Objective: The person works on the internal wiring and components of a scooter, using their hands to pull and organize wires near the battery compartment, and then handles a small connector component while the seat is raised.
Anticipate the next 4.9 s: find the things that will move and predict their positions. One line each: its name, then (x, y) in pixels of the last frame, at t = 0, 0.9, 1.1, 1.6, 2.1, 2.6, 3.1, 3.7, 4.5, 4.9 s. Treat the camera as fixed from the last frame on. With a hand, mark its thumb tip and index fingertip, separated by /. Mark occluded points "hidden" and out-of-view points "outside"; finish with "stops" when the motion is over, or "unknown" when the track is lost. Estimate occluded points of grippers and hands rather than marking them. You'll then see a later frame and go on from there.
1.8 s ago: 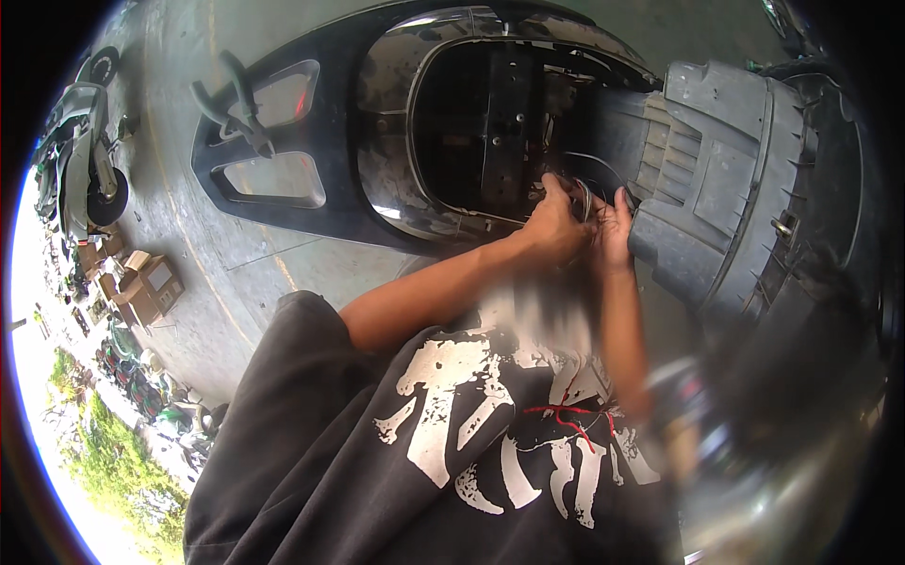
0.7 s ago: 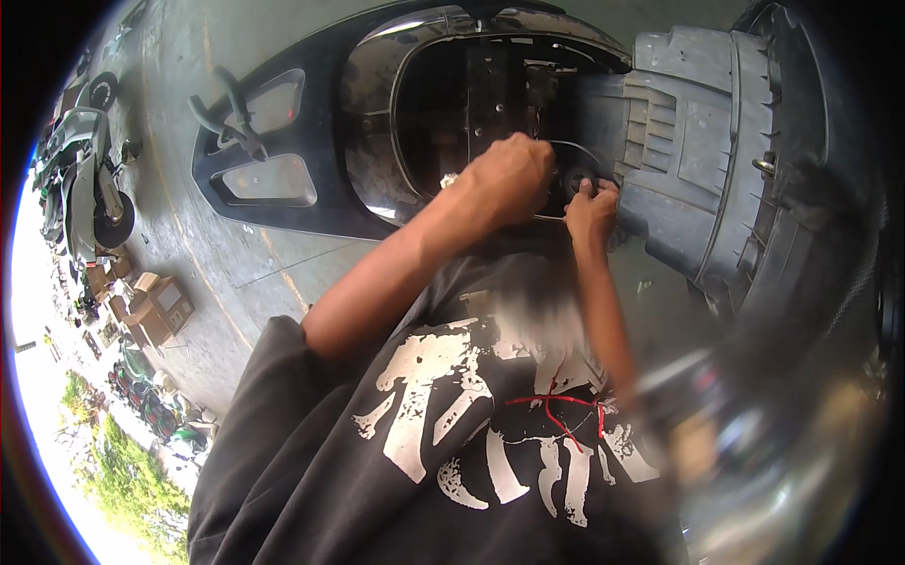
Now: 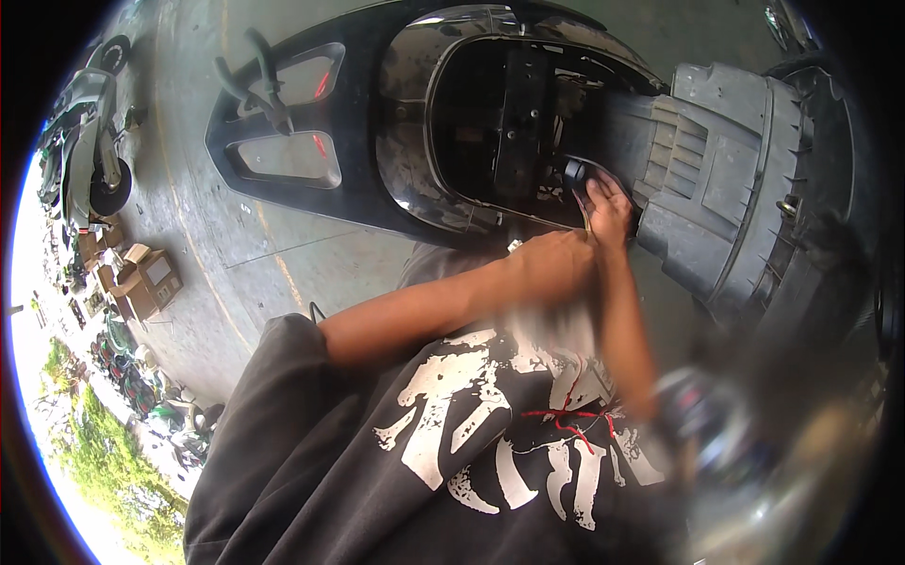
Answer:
black electrical tape roll: (575, 174) (594, 204) (587, 201) (582, 202) (589, 185) (592, 184) (590, 184) (570, 186) (568, 192) (562, 215)
wire bundle with white connector: (587, 223) (578, 199) (579, 211) (585, 233) (582, 231) (582, 226) (574, 221) (569, 219) (581, 209) (577, 214)
left hand: (578, 274)/(584, 252) (577, 172)/(577, 152) (567, 192)/(565, 174) (564, 224)/(560, 204) (581, 205)/(575, 199) (581, 192)/(575, 202) (577, 198)/(580, 200) (575, 214)/(571, 214) (564, 205)/(569, 183) (580, 244)/(569, 223)
right hand: (590, 178)/(589, 165) (588, 198)/(587, 189) (585, 199)/(584, 193) (589, 197)/(588, 202) (601, 212)/(590, 204) (598, 208)/(592, 207) (591, 185)/(597, 175) (580, 196)/(580, 169) (602, 220)/(591, 216) (595, 224)/(583, 218)

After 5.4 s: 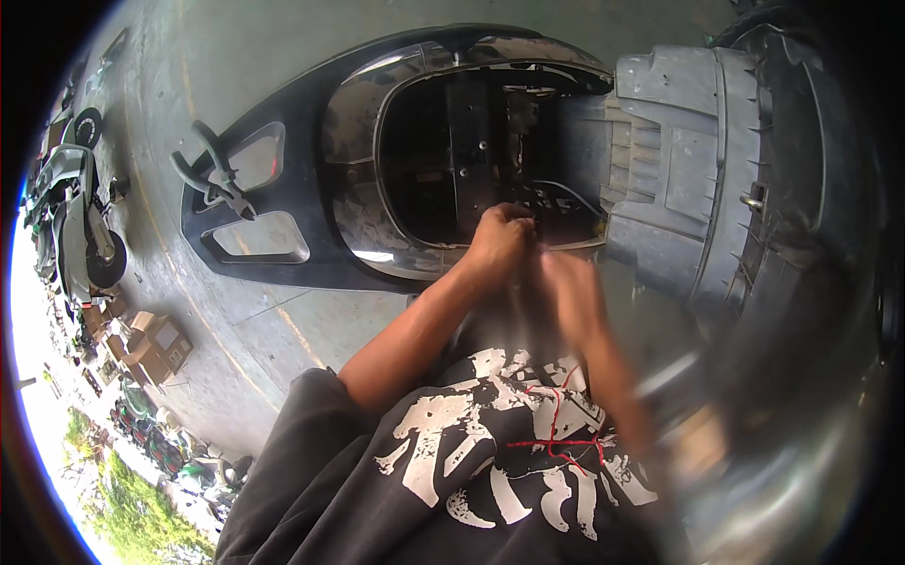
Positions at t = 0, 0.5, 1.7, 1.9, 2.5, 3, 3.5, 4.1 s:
black electrical tape roll: (538, 223) (543, 211) (528, 188) (532, 193) (545, 206) (557, 219) (541, 211) (523, 203)
wire bundle with white connector: (532, 236) (517, 214) (516, 208) (521, 197) (517, 209) (513, 220) (514, 200) (513, 192)
left hand: (529, 219)/(531, 217) (522, 203)/(527, 211) (501, 221)/(515, 209) (511, 205)/(518, 193) (501, 183)/(504, 179) (509, 223)/(512, 220) (493, 211)/(515, 205) (517, 188)/(524, 181)
right hand: (548, 256)/(539, 263) (521, 220)/(543, 202) (523, 186)/(519, 173) (524, 181)/(517, 168) (522, 222)/(530, 205) (547, 217)/(564, 197) (504, 164)/(502, 160) (501, 208)/(518, 190)

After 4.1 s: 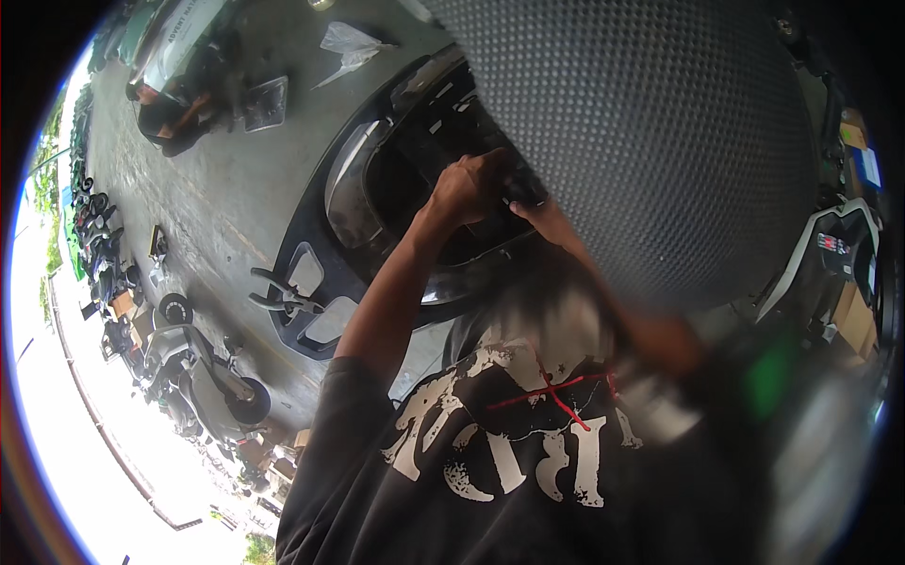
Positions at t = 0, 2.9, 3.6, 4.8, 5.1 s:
black electrical tape roll: (523, 188) hidden hidden (537, 166) (523, 172)
wire bundle with white connector: (501, 186) hidden (494, 208) (527, 183) (529, 186)
left hand: (500, 181)/(503, 172) (495, 208)/(493, 189) (511, 200)/(514, 191) (526, 204)/(523, 199) (520, 197)/(511, 189)
right hand: (507, 203)/(513, 180) (489, 170)/(475, 156) (522, 223)/(531, 191) (527, 154)/(522, 155) (531, 213)/(534, 194)

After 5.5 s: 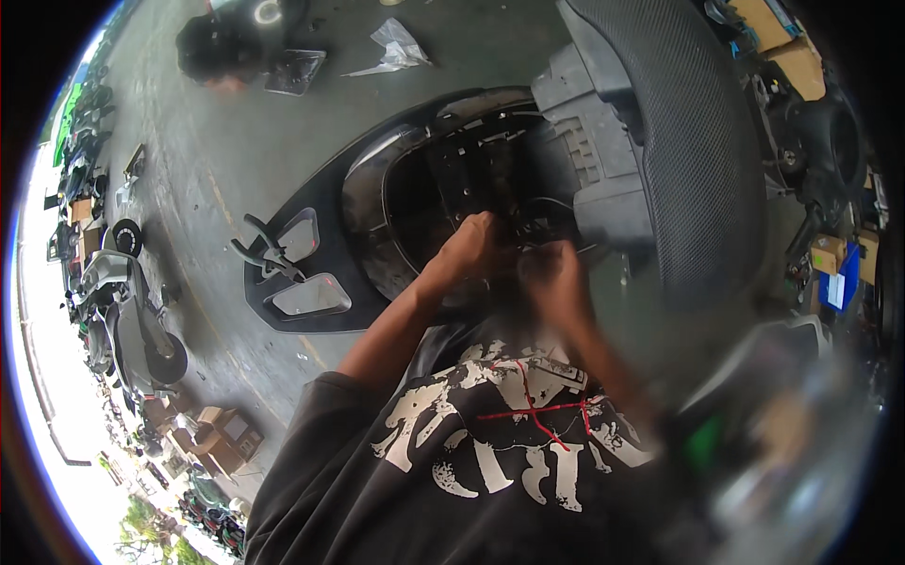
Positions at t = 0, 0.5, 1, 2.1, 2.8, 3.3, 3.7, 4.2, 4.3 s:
black electrical tape roll: (503, 220) (479, 222) (527, 229) (498, 219) (512, 238) (522, 251) (471, 218) (506, 220) (516, 221)
wire bundle with white connector: (509, 247) (497, 249) (505, 240) (497, 248) (498, 237) (492, 248) (486, 252) (481, 239) (484, 238)
left hand: (512, 251)/(508, 244) (495, 258)/(492, 252) (496, 240)/(491, 237) (489, 266)/(491, 256) (499, 240)/(495, 233) (495, 247)/(493, 239) (483, 266)/(483, 253) (478, 258)/(478, 237) (479, 244)/(479, 228)
right hand: (529, 273)/(543, 252) (484, 218)/(480, 200) (520, 220)/(515, 216) (498, 219)/(498, 190) (504, 241)/(508, 234) (511, 260)/(518, 229) (469, 223)/(467, 201) (474, 194)/(479, 198) (491, 219)/(502, 215)

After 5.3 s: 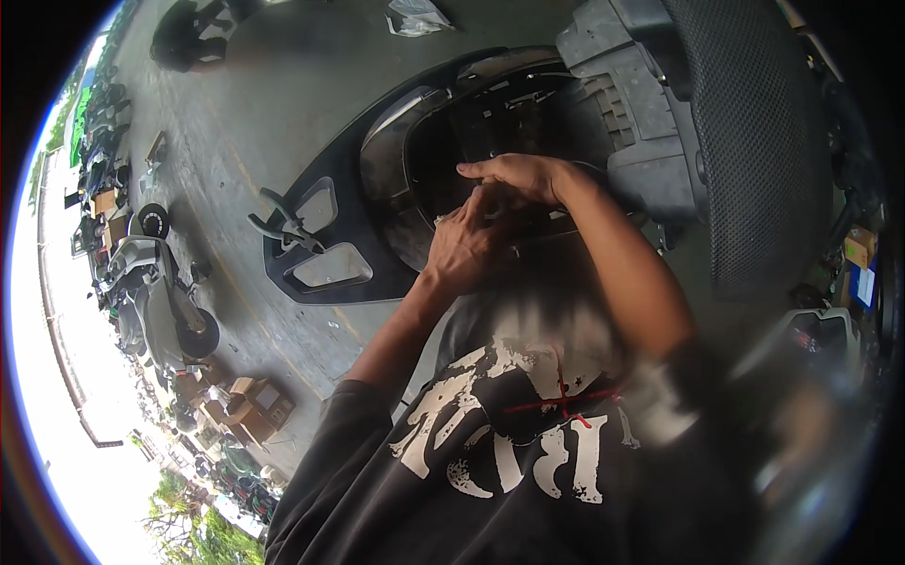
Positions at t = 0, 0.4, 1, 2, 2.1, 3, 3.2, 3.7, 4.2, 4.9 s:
black electrical tape roll: hidden hidden (535, 222) hidden hidden (550, 229) (520, 199) (513, 218) (508, 235) (497, 193)
wire bundle with white connector: (506, 216) (510, 216) (505, 225) (503, 225) (504, 224) (521, 233) (513, 232) (513, 224) (501, 219) (506, 230)
left hand: (507, 245)/(511, 215) (507, 231)/(509, 205) (505, 209)/(505, 206) (497, 238)/(503, 224) (494, 242)/(503, 228) (518, 218)/(514, 220) (517, 235)/(518, 220) (510, 236)/(511, 219) (509, 214)/(511, 206) (508, 243)/(513, 230)
right hand: (463, 169)/(475, 202) (496, 152)/(516, 158) (512, 236)/(526, 216) (457, 192)/(487, 194) (453, 176)/(478, 194) (538, 245)/(552, 223) (525, 211)/(523, 205) (471, 174)/(485, 216) (512, 242)/(531, 228) (518, 186)/(500, 192)

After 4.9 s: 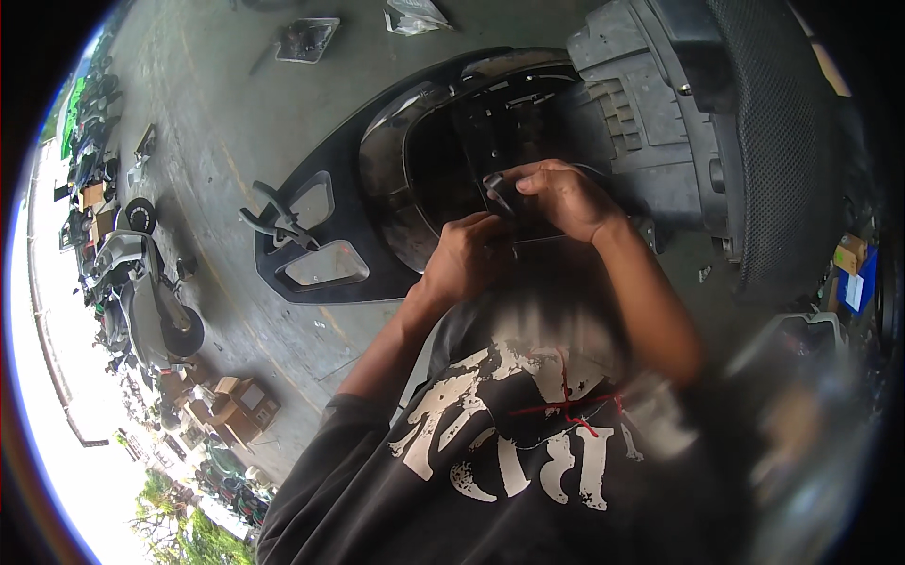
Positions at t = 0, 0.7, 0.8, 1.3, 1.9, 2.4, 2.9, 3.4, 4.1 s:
black electrical tape roll: (502, 192) (528, 234) (531, 239) (547, 267) (480, 211) (502, 229) (524, 248) (478, 207) (503, 242)
wire bundle with white connector: (509, 230) (502, 224) (502, 235) (528, 244) (513, 242) (504, 227) (504, 234) (501, 246) (503, 216)
left hand: (510, 243)/(516, 230) (506, 232)/(502, 224) (513, 229)/(508, 226) (523, 254)/(528, 247) (508, 262)/(511, 251) (498, 241)/(490, 223) (501, 216)/(496, 210) (498, 255)/(493, 242) (501, 205)/(495, 195)
right hand: (524, 185)/(504, 191) (529, 201)/(543, 206) (511, 253)/(531, 239) (546, 294)/(555, 274) (467, 186)/(476, 217) (507, 182)/(525, 189) (511, 264)/(526, 244) (486, 199)/(482, 215) (509, 254)/(521, 245)

